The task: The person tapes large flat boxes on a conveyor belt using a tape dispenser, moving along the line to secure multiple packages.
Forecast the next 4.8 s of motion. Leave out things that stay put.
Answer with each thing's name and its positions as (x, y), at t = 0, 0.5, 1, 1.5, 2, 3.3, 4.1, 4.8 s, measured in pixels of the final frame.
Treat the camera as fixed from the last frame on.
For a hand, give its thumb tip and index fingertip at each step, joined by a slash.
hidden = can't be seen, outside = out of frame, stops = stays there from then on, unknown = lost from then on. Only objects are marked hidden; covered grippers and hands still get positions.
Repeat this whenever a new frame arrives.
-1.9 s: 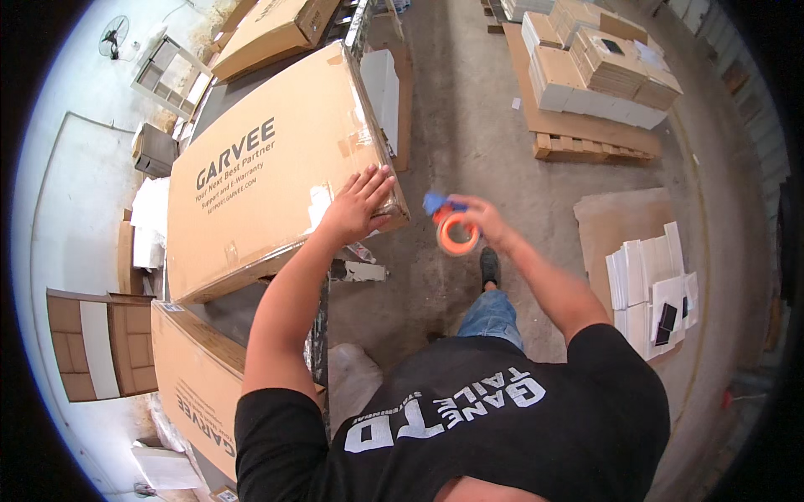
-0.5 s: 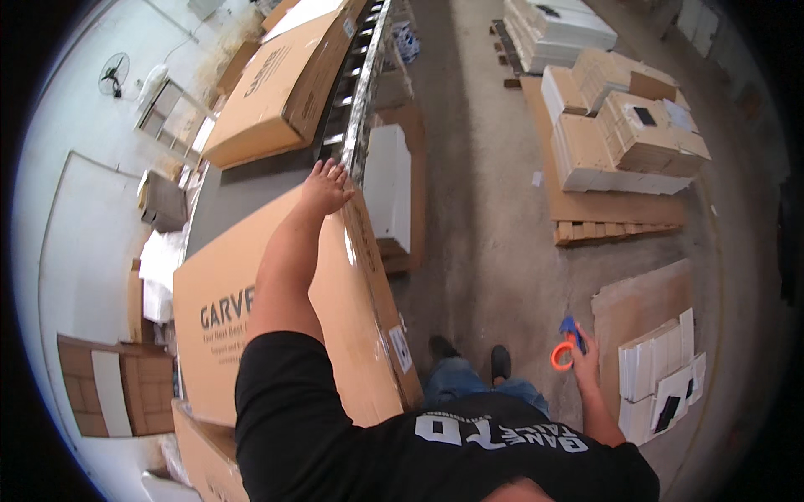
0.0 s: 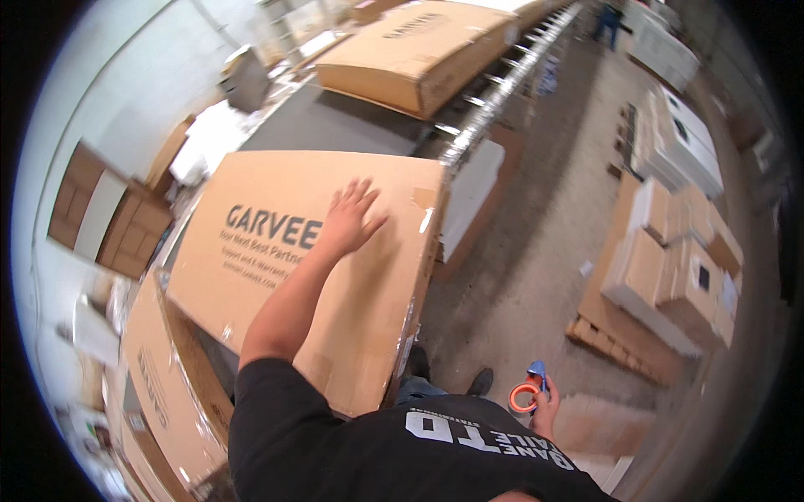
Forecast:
orange and blue tape dispenser: (528, 389) (495, 198) (419, 121) (430, 145) (398, 176) (292, 128) (329, 123) (335, 136)
large flat GARVEE cardboard box: (308, 270) (314, 265) (317, 263) (336, 251) (311, 262) (255, 216) (251, 217) (284, 224)
left hand: (383, 219)/(374, 192) (323, 408)/(345, 399) (385, 383)/(396, 361) (460, 343)/(458, 320) (443, 369)/(433, 350) (412, 200)/(409, 189) (181, 329)/(192, 355) (321, 363)/(320, 388)
right hand: (537, 394)/(545, 378) (512, 198)/(504, 172) (433, 117)/(414, 101) (448, 145)/(422, 126) (419, 181)/(391, 161) (302, 124)/(295, 103) (336, 118)/(328, 103) (341, 126)/(337, 117)

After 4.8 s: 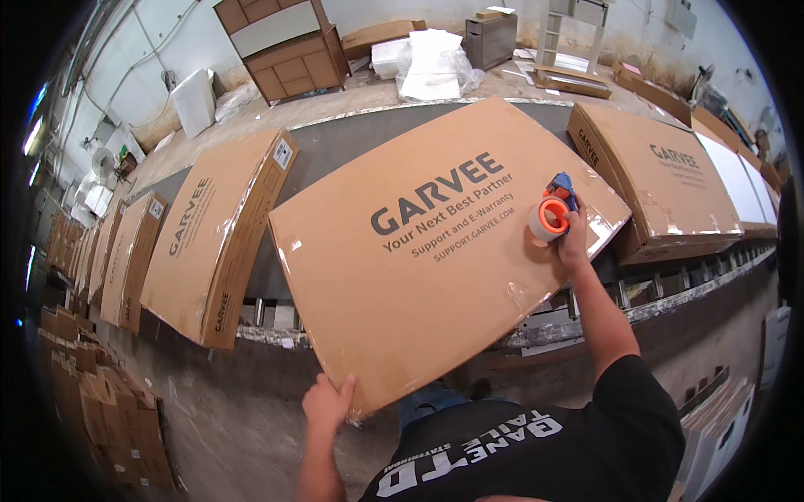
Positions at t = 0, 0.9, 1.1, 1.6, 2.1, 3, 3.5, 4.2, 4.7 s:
orange and blue tape dispenser: (553, 211) (497, 431) (507, 466) outside (509, 495) (430, 495) (371, 454) (445, 493) (548, 478)
large flat GARVEE cardboard box: (440, 245) (434, 270) (432, 283) (445, 356) (435, 354) (419, 370) (408, 364) (440, 365) (478, 390)
left hand: (352, 378)/(330, 386) (299, 207)/(285, 213) (284, 257)/(267, 263) (360, 425)/(357, 388) (435, 443)/(466, 424) (373, 429)/(385, 402) (364, 427)/(362, 388) (395, 435)/(417, 417) (513, 445)/(534, 421)
right hand: (568, 213)/(569, 195) (506, 450)/(522, 418) (519, 484)/(527, 457) outside/(542, 501) outside/(521, 478) (424, 496)/(435, 483) (363, 458)/(379, 445) (450, 498)/(463, 485) (556, 484)/(559, 462)

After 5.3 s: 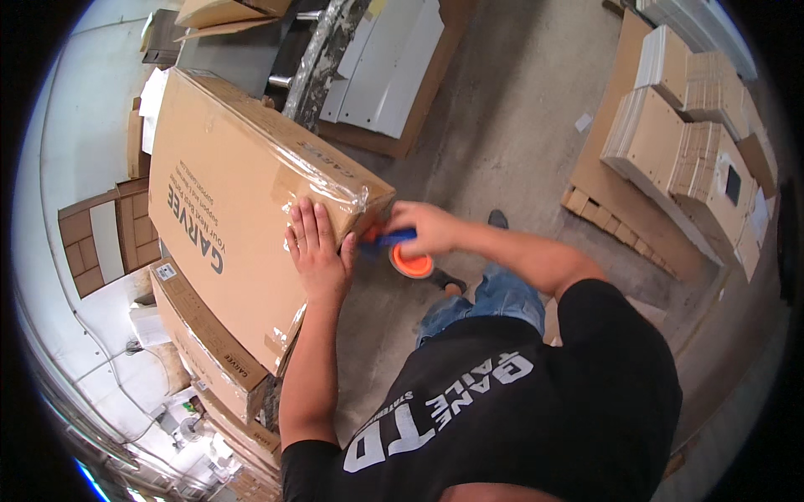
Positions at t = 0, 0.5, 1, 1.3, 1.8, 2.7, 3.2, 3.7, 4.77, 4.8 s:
orange and blue tape dispenser: (401, 248) (412, 147) (362, 280) (330, 324) (295, 367) (317, 371) (287, 343) (380, 380) (513, 250) (518, 241)
large flat GARVEE cardboard box: (245, 207) (255, 205) (258, 197) (277, 185) (275, 164) (270, 161) (270, 151) (263, 159) (246, 166) (247, 168)
left hand: (349, 236)/(318, 206) (356, 229)/(322, 199) (335, 227)/(356, 185) (378, 229)/(378, 203) (317, 306)/(322, 285) (281, 337)/(285, 338) (280, 346)/(284, 336) (294, 366)/(306, 351) (376, 189)/(376, 176) (374, 191)/(375, 178)
right hand: (405, 253)/(387, 235) (419, 129)/(391, 127) (371, 282)/(372, 249) (335, 335)/(346, 308) (299, 374)/(304, 356) (319, 374)/(323, 361) (288, 347)/(285, 335) (379, 384)/(387, 372) (521, 253)/(534, 236) (523, 244)/(537, 226)

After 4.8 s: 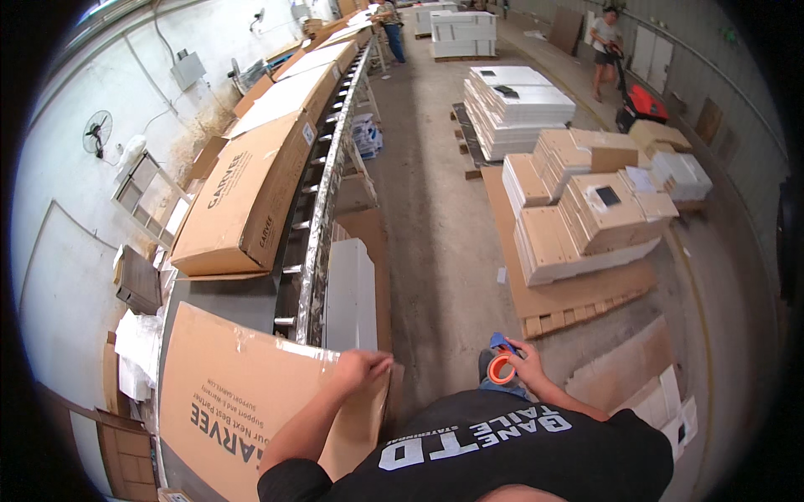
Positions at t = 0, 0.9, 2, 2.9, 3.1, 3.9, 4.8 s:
orange and blue tape dispenser: (502, 360) (422, 228) (337, 118) (295, 120) (302, 119) (341, 109) (339, 115)
large flat GARVEE cardboard box: (258, 404) (262, 424) stops
large flat GARVEE cardboard box: (239, 197) (239, 197) (255, 186) (260, 186) (265, 188) (295, 184) (283, 209)
left hand: (390, 364)/(387, 358) (277, 231)/(268, 225) (290, 187)/(275, 174) (201, 203)/(194, 217) (200, 210)/(197, 227) (230, 203)/(217, 217) (354, 151)/(339, 142)
right hand: (507, 358)/(507, 343) (424, 219)/(424, 215) (342, 113)/(341, 110) (296, 112)/(293, 116) (304, 112)/(301, 117) (343, 103)/(336, 109) (341, 109)/(338, 113)

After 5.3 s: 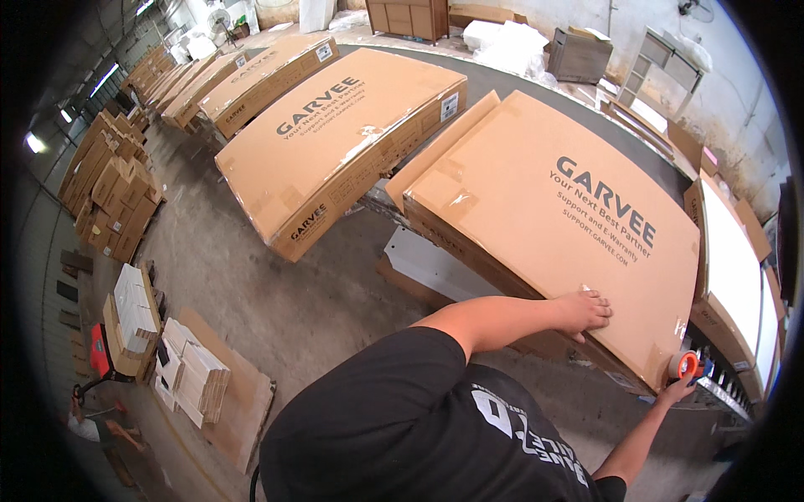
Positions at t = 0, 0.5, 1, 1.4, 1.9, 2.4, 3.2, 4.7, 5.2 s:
orange and blue tape dispenser: (687, 368) (690, 373) (691, 378) (691, 378) (682, 376) (649, 350) (663, 270) (411, 200) (379, 272)
large flat GARVEE cardboard box: (565, 232) (566, 231) (569, 233) (567, 230) (567, 225) (565, 216) (589, 174) (589, 189) (589, 189)
left hand: (578, 344)/(605, 323) (576, 342)/(602, 321) (579, 343)/(604, 322) (579, 343)/(603, 322) (569, 342)/(587, 323) (474, 231)/(468, 227) (534, 155)/(525, 149) (252, 191)/(246, 179) (298, 197)/(316, 189)
right hand: (693, 370)/(694, 373) (689, 375)/(697, 385) (691, 380)/(698, 389) (690, 379)/(695, 391) (682, 381)/(693, 391) (646, 355)/(665, 364) (660, 279)/(676, 289) (410, 209)/(438, 200) (374, 276)/(397, 264)

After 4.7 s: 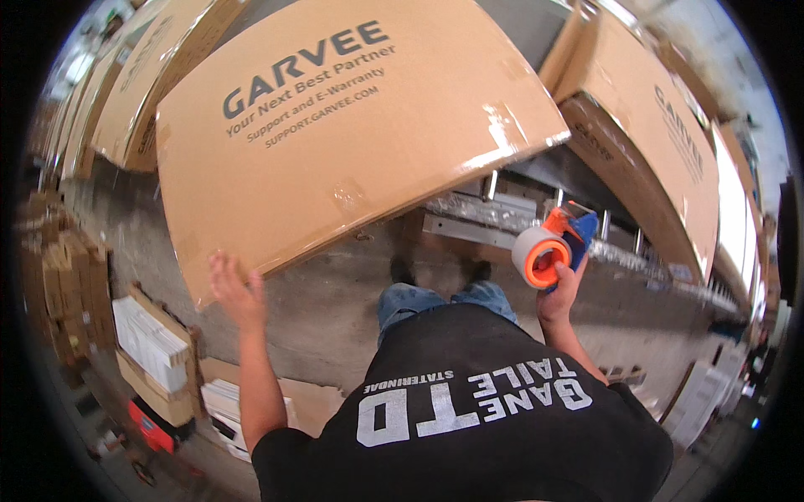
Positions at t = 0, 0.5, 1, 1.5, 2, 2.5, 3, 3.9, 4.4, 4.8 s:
orange and blue tape dispenser: (554, 247) (485, 300) (468, 242) (344, 253) (335, 259) (284, 304) (373, 326) (409, 126) (361, 115) (361, 115)
large flat GARVEE cardboard box: (339, 125) (336, 117) (342, 108) (320, 116) (319, 104) (322, 100) (316, 93) (329, 100) (320, 109) (327, 102)
left hand: (255, 270)/(233, 256) (338, 250)/(368, 232) (349, 209)/(365, 177) (356, 206)/(373, 178) (363, 203)/(377, 170) (345, 242)/(384, 239) (340, 222)/(374, 204) (295, 158)/(292, 142) (312, 165)/(303, 143) (319, 166)/(303, 142)
right hand: (560, 263)/(573, 233) (492, 313)/(503, 284) (478, 255)/(490, 231) (351, 271)/(364, 245) (343, 271)/(339, 242) (288, 316)/(282, 298) (374, 330)/(379, 312) (424, 142)/(446, 118) (366, 218)/(369, 205) (361, 214)/(360, 205)

